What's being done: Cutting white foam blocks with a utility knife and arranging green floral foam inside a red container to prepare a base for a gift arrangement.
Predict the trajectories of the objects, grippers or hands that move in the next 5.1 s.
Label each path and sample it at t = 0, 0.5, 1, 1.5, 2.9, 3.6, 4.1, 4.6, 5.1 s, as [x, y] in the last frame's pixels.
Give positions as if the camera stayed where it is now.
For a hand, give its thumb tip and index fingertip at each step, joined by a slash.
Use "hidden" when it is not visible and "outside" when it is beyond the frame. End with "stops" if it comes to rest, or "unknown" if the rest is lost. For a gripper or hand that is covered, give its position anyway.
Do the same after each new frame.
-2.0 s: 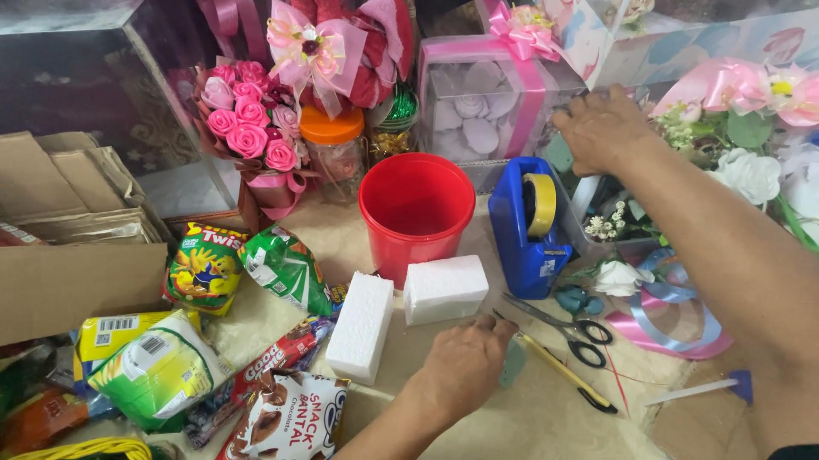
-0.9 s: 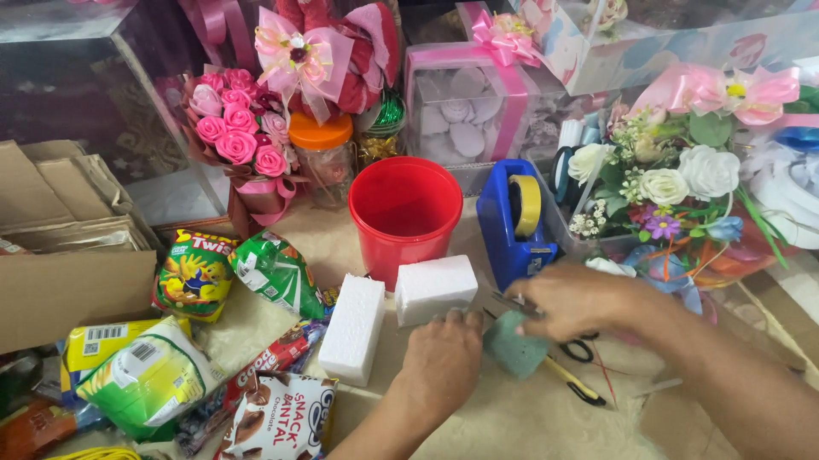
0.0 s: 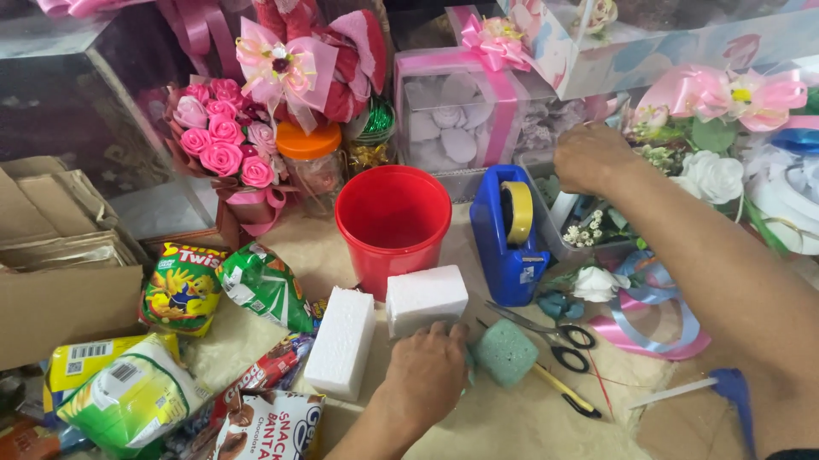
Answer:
red plastic container: [393, 227] [393, 227] [393, 227] [393, 227] [393, 227] [393, 227] [393, 227] [414, 248] [416, 249]
rounded gray-green floral foam piece: hidden hidden hidden hidden hidden [537, 138] [438, 174] [404, 244] [415, 277]
left hand: [464, 370]/[457, 340] [465, 373]/[455, 342] [464, 371]/[454, 341] [465, 371]/[453, 338] [467, 370]/[452, 337] [464, 369]/[446, 331] [387, 272]/[382, 224] [375, 316]/[392, 310] [379, 321]/[398, 319]
right hand: [572, 169]/[570, 164] [537, 189]/[531, 172] [547, 196]/[551, 187] [551, 183]/[554, 180] [556, 195]/[563, 200] [562, 131]/[552, 117] [463, 173]/[461, 169] [435, 231]/[418, 227] [425, 257]/[436, 256]

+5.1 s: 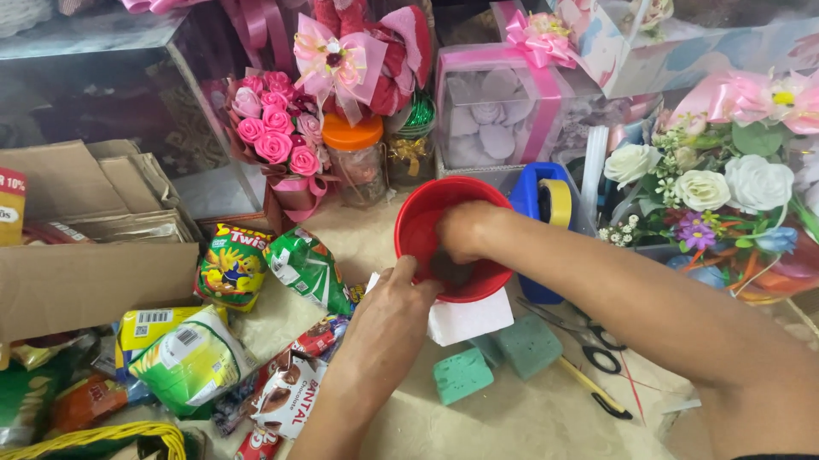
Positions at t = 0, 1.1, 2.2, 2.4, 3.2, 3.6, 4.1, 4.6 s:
white foam block: [372, 282] hidden hidden hidden [387, 324] [420, 349] [484, 297] [597, 273]
white foam block: [470, 317] [470, 317] [491, 453] stops
bright green floral foam block: [462, 376] [462, 376] [462, 376] [462, 376] [462, 376] [462, 376] [462, 376] [482, 360]
left hand: [410, 307]/[429, 306] [422, 281]/[426, 268] [445, 289]/[444, 279] [437, 294]/[442, 264] [386, 327]/[360, 276] [391, 374]/[394, 280] [429, 307]/[392, 205] [501, 384]/[470, 327]
right hand: [457, 249]/[468, 248] [521, 341]/[502, 270] [525, 435]/[518, 399] [538, 380]/[525, 350] [527, 309]/[516, 273] [510, 318]/[489, 283] [490, 317]/[468, 235] [628, 283]/[625, 205]

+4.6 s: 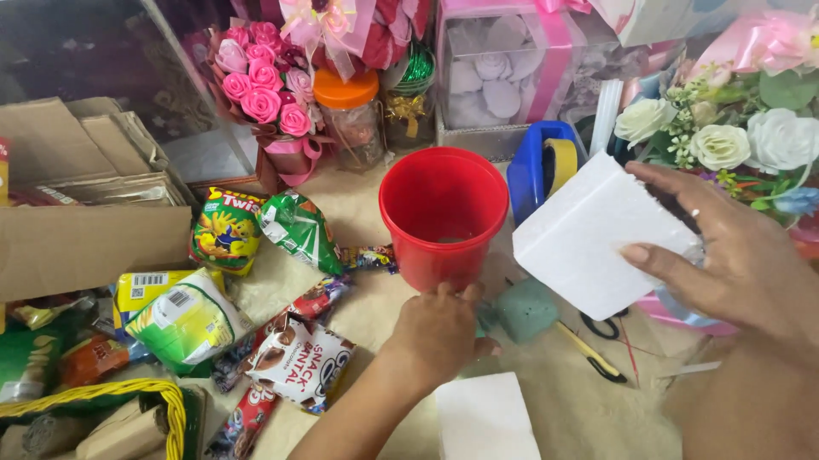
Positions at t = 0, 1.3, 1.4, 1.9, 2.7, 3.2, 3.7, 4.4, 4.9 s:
red plastic container: [443, 217] [443, 217] [443, 217] [443, 217] [451, 179] [441, 174] stops
white foam block: [601, 238] [584, 373] [581, 384] [604, 396] [604, 396] [582, 403] [492, 281] [412, 238] [412, 238]
white foam block: [486, 418] [486, 418] [486, 418] [486, 418] [486, 418] [486, 418] [486, 418] [473, 435] [409, 321]
bright green floral foam block: [481, 327] [441, 317] [433, 312] [407, 228] [421, 220] [424, 287] [389, 326] [389, 333] [354, 333]
left hand: [500, 350]/[470, 295] [429, 343]/[427, 298] [414, 340]/[421, 287] [400, 265]/[399, 179] [418, 266]/[410, 174] [427, 318]/[413, 261] [382, 357]/[376, 293] [382, 363]/[377, 305] [355, 369]/[344, 296]
right hand: [636, 250]/[639, 167] [587, 392]/[591, 316] [584, 421]/[578, 331] [505, 259]/[492, 206] [501, 225]/[497, 207] [579, 457]/[558, 346] [511, 300]/[500, 213] [491, 437]/[442, 403] [426, 361]/[383, 293]

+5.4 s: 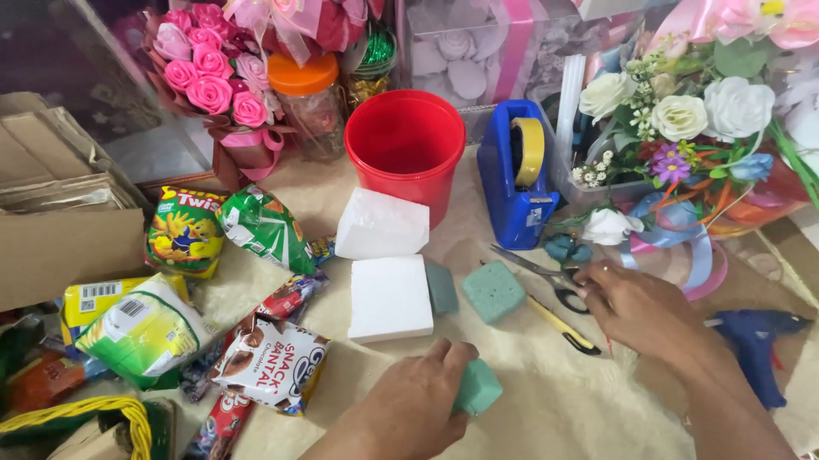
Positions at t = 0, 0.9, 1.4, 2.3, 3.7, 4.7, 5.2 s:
bright green floral foam block: [477, 387] [475, 344] stops
yellow utility knife: [561, 326] [559, 337] [527, 375] [528, 391] [499, 383] [495, 385] [491, 383]
left hand: [460, 416]/[471, 357] [474, 381]/[458, 328] [479, 374]/[463, 333] [484, 373]/[466, 335] [481, 372]/[472, 337] [482, 371]/[468, 339] [482, 365]/[467, 338]
right hand: [589, 292]/[582, 284] [581, 352]/[573, 346] [555, 390]/[527, 377] [555, 414]/[542, 369] [558, 408]/[535, 364] [555, 402]/[536, 360] [550, 400]/[530, 355]

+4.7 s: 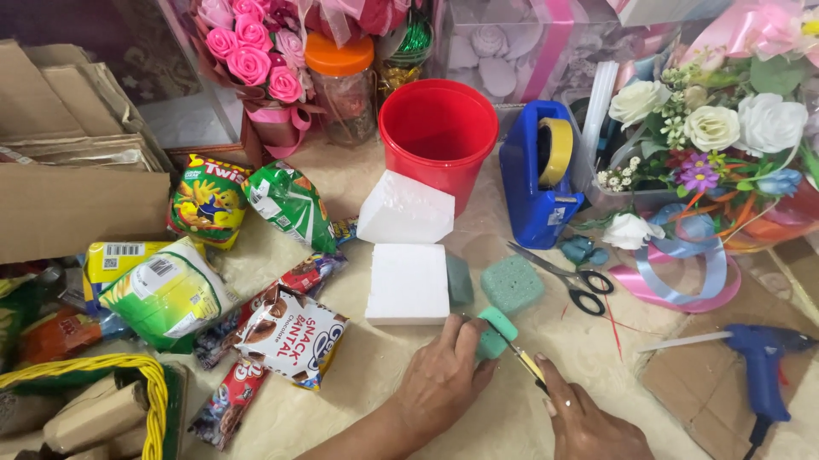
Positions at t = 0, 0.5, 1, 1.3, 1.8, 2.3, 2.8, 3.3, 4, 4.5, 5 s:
bright green floral foam block: [495, 332] [494, 330] [494, 330] [488, 325] [489, 323] [493, 326] [511, 352] [509, 352] [496, 341] [495, 340] [497, 332]
left hand: [494, 361]/[483, 329] [496, 355]/[482, 327] [494, 357]/[480, 325] [489, 354]/[471, 319] [493, 352]/[474, 317] [502, 352]/[478, 318] [506, 375]/[514, 328] [505, 375]/[512, 324] [498, 364]/[492, 312] [499, 365]/[491, 310] [510, 365]/[490, 303]
right hand: [563, 398]/[548, 355] [558, 396]/[542, 350] [562, 397]/[547, 354] [554, 396]/[542, 352] [558, 394]/[543, 353] [561, 400]/[544, 348] [572, 405]/[549, 353] [576, 417]/[554, 358] [570, 412]/[550, 357] [555, 403]/[535, 359] [574, 403]/[555, 356]

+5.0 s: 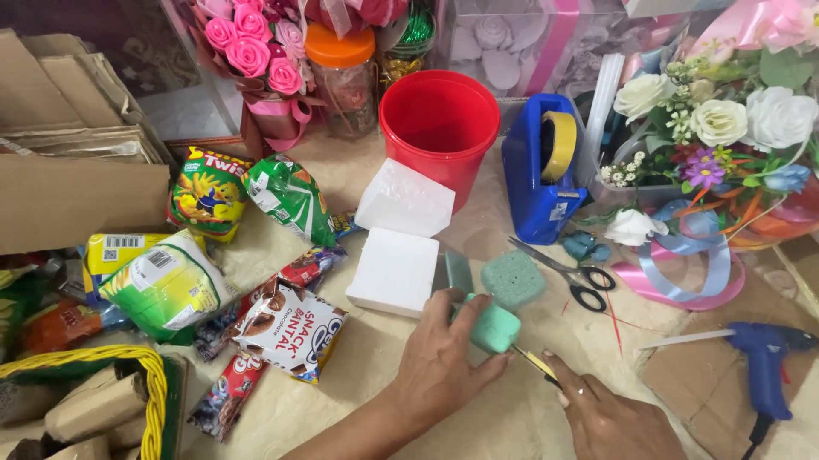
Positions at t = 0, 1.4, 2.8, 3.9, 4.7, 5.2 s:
yellow utility knife: [539, 364] [529, 364] [572, 285] stops
left hand: [507, 359]/[487, 297] [504, 355]/[493, 306] [506, 363]/[526, 347] [468, 345]/[486, 319] [485, 390]/[494, 311] [490, 358]/[486, 308]
right hand: [571, 397]/[553, 350] [556, 400]/[539, 351] [519, 306]/[518, 299] outside [768, 194]/[772, 191] [624, 65]/[618, 69]

